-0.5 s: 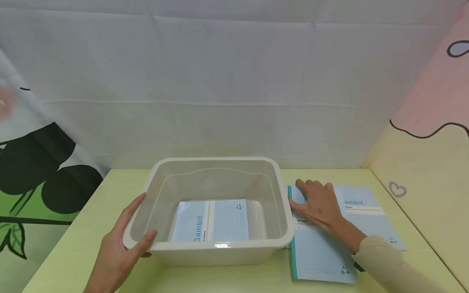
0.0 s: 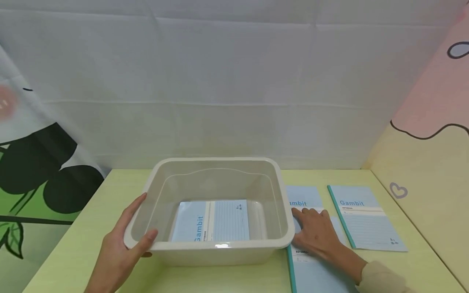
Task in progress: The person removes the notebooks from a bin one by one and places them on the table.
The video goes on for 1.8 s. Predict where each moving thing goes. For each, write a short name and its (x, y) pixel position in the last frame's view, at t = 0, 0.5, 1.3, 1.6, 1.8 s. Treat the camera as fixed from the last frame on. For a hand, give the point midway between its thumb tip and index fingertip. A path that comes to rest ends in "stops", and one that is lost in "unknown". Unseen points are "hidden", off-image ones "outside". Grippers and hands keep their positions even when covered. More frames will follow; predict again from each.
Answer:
right hand: (279, 219) (279, 226) (292, 188) (282, 168) (265, 162)

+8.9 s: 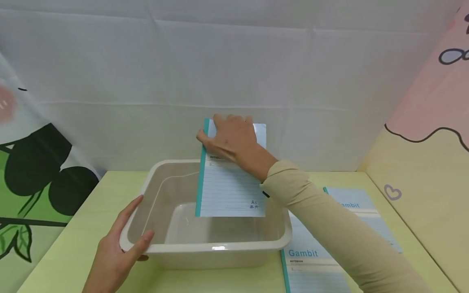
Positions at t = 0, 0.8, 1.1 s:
light blue Gambit notebook: (232, 168) (277, 182) (293, 190)
right hand: (205, 133) (250, 140) (262, 146)

